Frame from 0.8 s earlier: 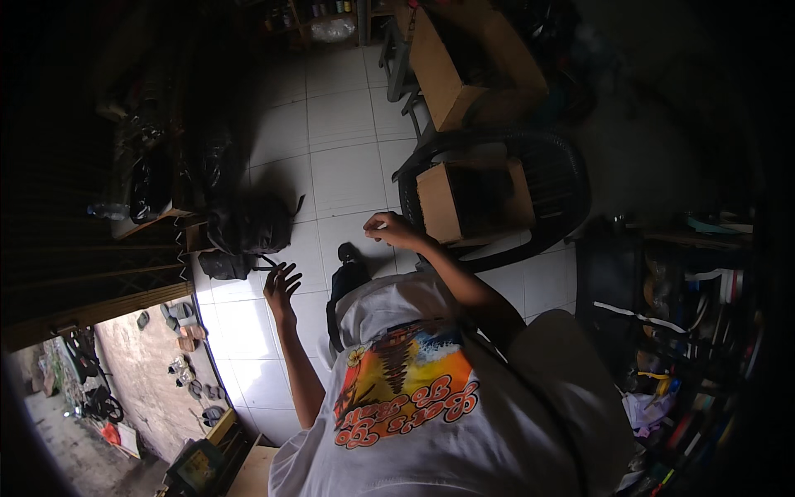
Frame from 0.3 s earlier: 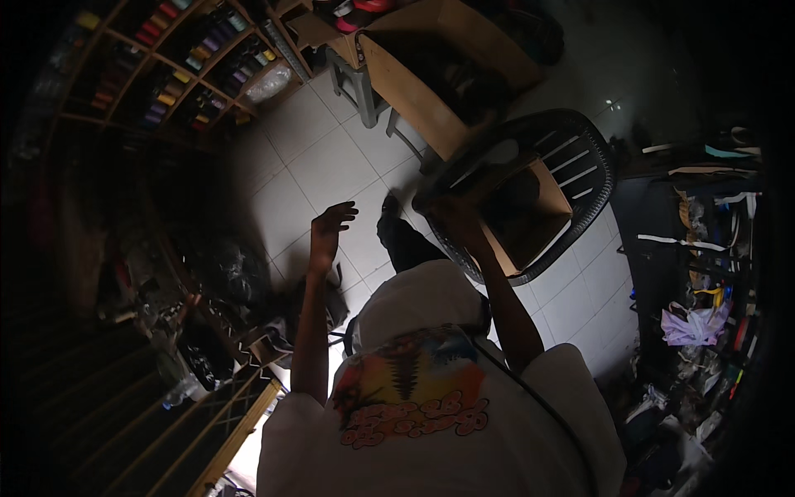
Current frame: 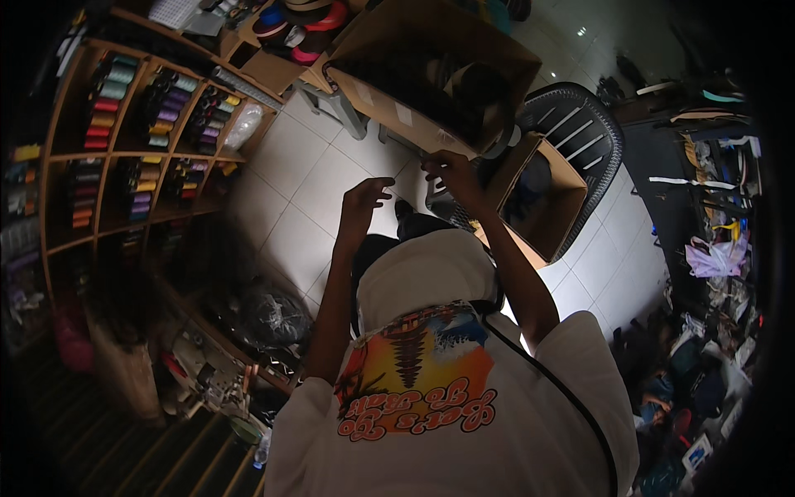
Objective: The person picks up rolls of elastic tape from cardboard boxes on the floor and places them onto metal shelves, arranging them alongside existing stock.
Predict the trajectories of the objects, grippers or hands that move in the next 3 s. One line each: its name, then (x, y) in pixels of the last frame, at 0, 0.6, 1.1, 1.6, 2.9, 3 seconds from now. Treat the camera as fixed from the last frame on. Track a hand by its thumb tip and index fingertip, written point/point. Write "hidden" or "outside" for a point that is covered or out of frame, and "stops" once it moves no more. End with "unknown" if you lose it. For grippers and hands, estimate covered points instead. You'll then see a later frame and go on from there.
left hand: (380, 182)/(391, 183) (400, 80)/(409, 88) (471, 93)/(466, 78) (461, 98)/(455, 94) (434, 79)/(450, 69) (432, 80)/(452, 73)
right hand: (430, 168)/(426, 164) (451, 115)/(463, 117) (489, 92)/(512, 89) (467, 112)/(484, 114) (448, 93)/(457, 75) (448, 93)/(457, 74)

